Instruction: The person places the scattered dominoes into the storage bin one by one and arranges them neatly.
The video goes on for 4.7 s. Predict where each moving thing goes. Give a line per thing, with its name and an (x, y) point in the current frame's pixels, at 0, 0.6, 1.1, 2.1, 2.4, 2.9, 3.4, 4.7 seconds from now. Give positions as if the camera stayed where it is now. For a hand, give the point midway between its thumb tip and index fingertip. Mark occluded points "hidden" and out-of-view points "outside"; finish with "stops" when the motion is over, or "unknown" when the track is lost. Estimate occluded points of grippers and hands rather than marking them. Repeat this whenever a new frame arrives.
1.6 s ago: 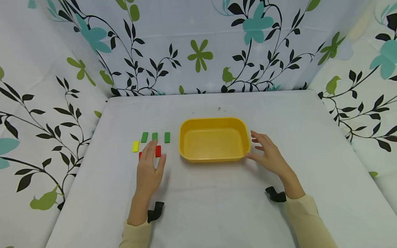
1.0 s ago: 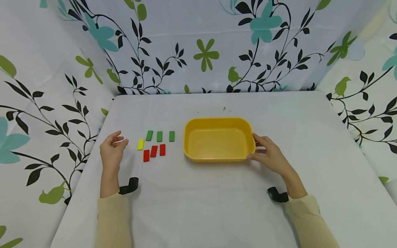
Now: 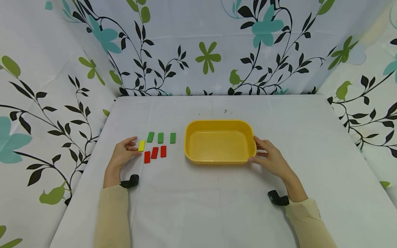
yellow domino: (141, 145) (142, 146) (144, 145) (155, 132) (171, 127) (207, 122) (230, 125) (244, 125)
left hand: (136, 145) (139, 146) (141, 146) (151, 132) (167, 127) (203, 123) (226, 125) (240, 125)

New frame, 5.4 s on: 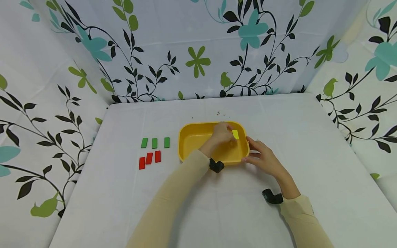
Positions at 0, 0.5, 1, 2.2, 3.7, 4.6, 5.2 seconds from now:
left hand: (231, 135) (230, 140) (230, 140) (230, 140) (224, 130) (136, 133) (131, 154)

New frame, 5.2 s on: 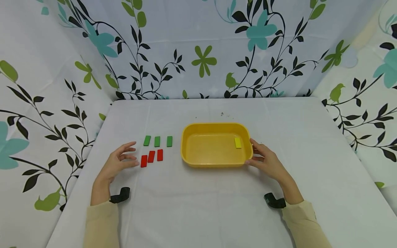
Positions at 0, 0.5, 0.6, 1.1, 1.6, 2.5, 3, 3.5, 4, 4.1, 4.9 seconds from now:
red domino: (144, 161) (144, 161) (144, 161) (144, 161) (144, 161) (140, 159) (144, 148) (159, 137) (186, 133) (191, 132) (223, 127)
left hand: (134, 151) (137, 158) (138, 159) (140, 160) (140, 161) (137, 159) (140, 147) (156, 136) (183, 132) (188, 131) (220, 128)

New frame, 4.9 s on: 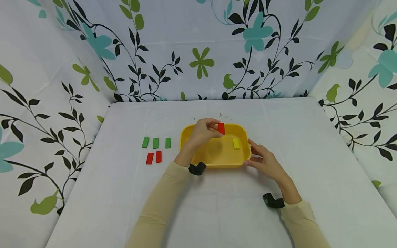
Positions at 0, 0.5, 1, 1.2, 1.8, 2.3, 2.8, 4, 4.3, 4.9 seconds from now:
red domino: (221, 128) (231, 136) (231, 140) (231, 142) stops
left hand: (218, 129) (227, 136) (227, 140) (227, 141) (226, 143) (226, 143) (227, 143) (226, 141) (226, 140) (190, 130)

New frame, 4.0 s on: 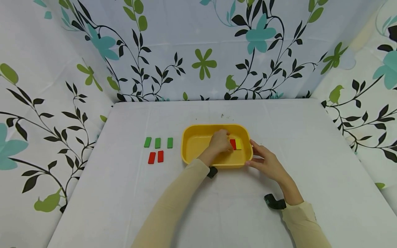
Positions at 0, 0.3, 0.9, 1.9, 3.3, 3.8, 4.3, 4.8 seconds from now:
red domino: (152, 158) (152, 158) (152, 158) (152, 158) (152, 159) (152, 159) (149, 154) (168, 135)
left hand: (228, 141) (228, 140) (193, 130) (143, 153) (149, 159) (149, 159) (146, 153) (165, 135)

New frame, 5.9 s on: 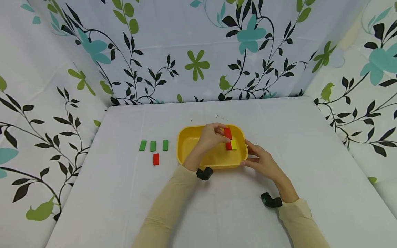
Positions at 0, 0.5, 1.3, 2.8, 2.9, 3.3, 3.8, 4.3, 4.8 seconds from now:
red domino: (228, 134) (223, 139) (222, 145) stops
left hand: (225, 134) (220, 140) (219, 144) (219, 143) (219, 143) (218, 143) (223, 139) (203, 133) (156, 132)

